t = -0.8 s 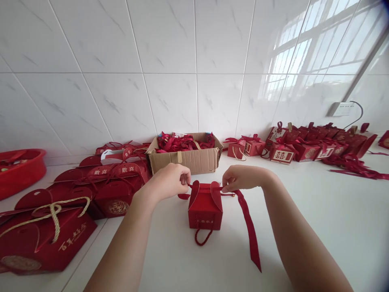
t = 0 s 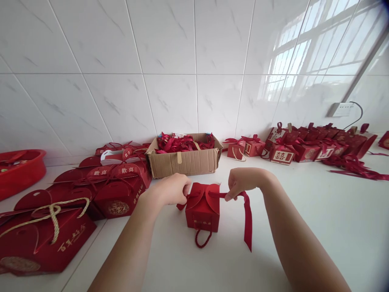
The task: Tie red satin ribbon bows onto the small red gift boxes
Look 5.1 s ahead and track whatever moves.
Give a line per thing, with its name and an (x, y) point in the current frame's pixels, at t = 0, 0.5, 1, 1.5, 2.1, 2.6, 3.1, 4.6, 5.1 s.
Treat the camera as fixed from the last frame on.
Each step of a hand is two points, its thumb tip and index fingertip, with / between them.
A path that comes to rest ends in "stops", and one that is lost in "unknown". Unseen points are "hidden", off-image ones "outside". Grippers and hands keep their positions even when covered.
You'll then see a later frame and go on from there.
small red gift box with cord handle: (203, 208) (204, 208) (207, 203) (208, 204) (212, 204) (210, 209) (203, 215) (208, 246) (205, 251)
red satin ribbon: (231, 195) (231, 199) (216, 173) (191, 168) (227, 186) (227, 182) (220, 178) (227, 198) (226, 199)
left hand: (178, 202)/(182, 198) (178, 215)/(187, 214) (187, 190)/(191, 169) (193, 156)/(192, 150) (172, 141)/(180, 147) (170, 143)/(179, 153) (168, 140)/(181, 151) unknown
right hand: (227, 202)/(238, 199) (231, 211)/(224, 202) (225, 187)/(217, 165) (223, 190)/(214, 177) (237, 178)/(233, 176) (244, 179)/(239, 174) (237, 144)/(238, 145) (253, 136)/(253, 142) (259, 133)/(258, 138)

